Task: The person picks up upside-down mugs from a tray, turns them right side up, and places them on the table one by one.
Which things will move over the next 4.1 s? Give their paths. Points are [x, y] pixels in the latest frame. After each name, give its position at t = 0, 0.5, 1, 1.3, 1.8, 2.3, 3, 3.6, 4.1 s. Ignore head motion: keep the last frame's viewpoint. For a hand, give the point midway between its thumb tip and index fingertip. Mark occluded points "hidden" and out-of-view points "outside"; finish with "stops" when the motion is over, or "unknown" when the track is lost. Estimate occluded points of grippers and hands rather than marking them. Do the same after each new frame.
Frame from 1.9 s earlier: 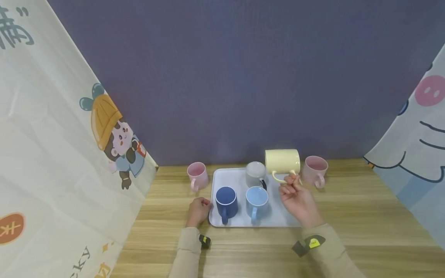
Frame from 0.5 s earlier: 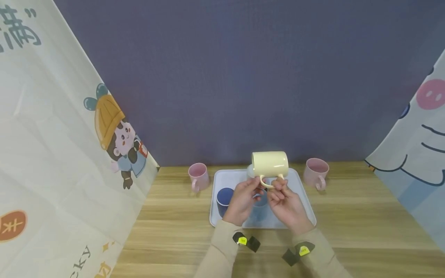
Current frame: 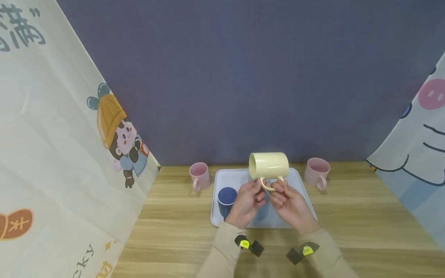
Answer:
yellow mug: [269, 166] [269, 168] [259, 171] [254, 171] [234, 171] [212, 179] [192, 192] [185, 194] [184, 190]
left hand: [266, 183] [268, 186] [262, 191] [255, 190] [231, 189] [207, 196] [188, 208] [182, 207] [182, 202]
right hand: [286, 185] [277, 193] [307, 197] [314, 203] stops

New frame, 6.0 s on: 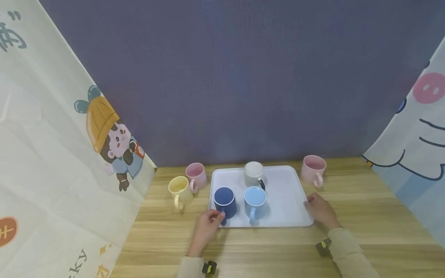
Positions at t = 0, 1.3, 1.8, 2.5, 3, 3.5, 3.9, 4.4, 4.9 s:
dark blue mug: [225, 202] [225, 201] [226, 198] [230, 177] [235, 174] [236, 173] [238, 170] [236, 168] [235, 168]
left hand: [225, 217] [225, 214] [223, 209] [224, 190] [229, 187] [229, 184] [227, 181] [223, 182] [226, 185]

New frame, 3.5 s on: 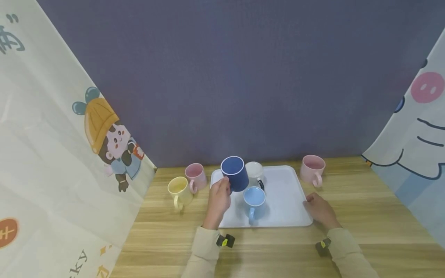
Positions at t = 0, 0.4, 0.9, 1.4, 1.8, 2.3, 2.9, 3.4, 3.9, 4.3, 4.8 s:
dark blue mug: [235, 174] [238, 171] [235, 169] [234, 168] [236, 169] [240, 168] [246, 169] [247, 169] [249, 167] [268, 168] [294, 179]
left hand: [228, 185] [226, 182] [222, 183] [225, 186] [227, 186] [232, 185] [237, 186] [239, 186] [241, 186] [213, 202] [209, 213]
right hand: [310, 201] [311, 201] [311, 201] [310, 201] [310, 200] [273, 190] [259, 186] [259, 185] [263, 183] [280, 184] [306, 192]

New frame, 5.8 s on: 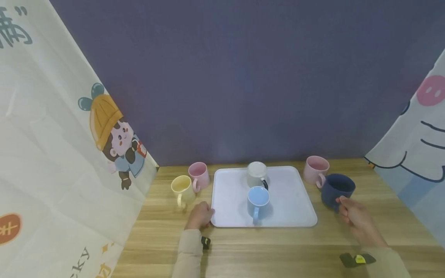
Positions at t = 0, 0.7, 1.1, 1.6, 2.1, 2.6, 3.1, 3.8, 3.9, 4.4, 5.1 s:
white mug with black handle: [257, 174] [257, 174] [257, 174] [257, 174] [257, 174] [257, 174] [257, 174] [257, 173] [257, 173] [262, 171] [266, 162]
right hand: [342, 201] [343, 196] [343, 195] [344, 195] [322, 187] [279, 187] [266, 184] [267, 184] [268, 183] [273, 180] [278, 171]

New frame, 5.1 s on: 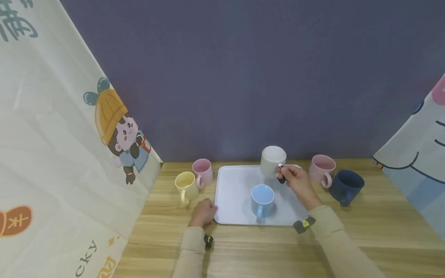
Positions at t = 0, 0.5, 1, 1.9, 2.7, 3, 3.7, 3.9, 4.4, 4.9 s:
white mug with black handle: [273, 161] [274, 161] [277, 160] [276, 158] [274, 159] [271, 159] [263, 164] [260, 164] [244, 163] [227, 170]
left hand: [217, 211] [217, 211] [217, 211] [216, 211] [215, 207] [241, 195] [262, 179] [259, 179] [251, 182] [231, 190]
right hand: [283, 170] [283, 170] [287, 170] [290, 172] [289, 172] [285, 174] [280, 179] [274, 179] [299, 186] [320, 200]

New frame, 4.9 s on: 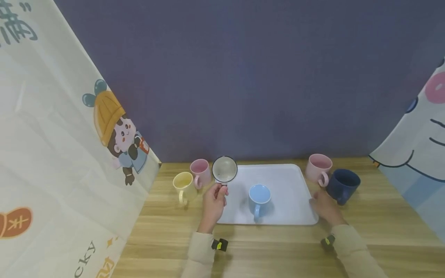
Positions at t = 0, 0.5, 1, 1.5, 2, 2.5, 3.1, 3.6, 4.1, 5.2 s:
white mug with black handle: [225, 170] [212, 178] [205, 189] [200, 196] stops
left hand: [229, 190] [215, 197] [203, 208] [196, 214] [192, 213] [193, 210] [191, 204] [235, 204] [262, 214] [259, 206]

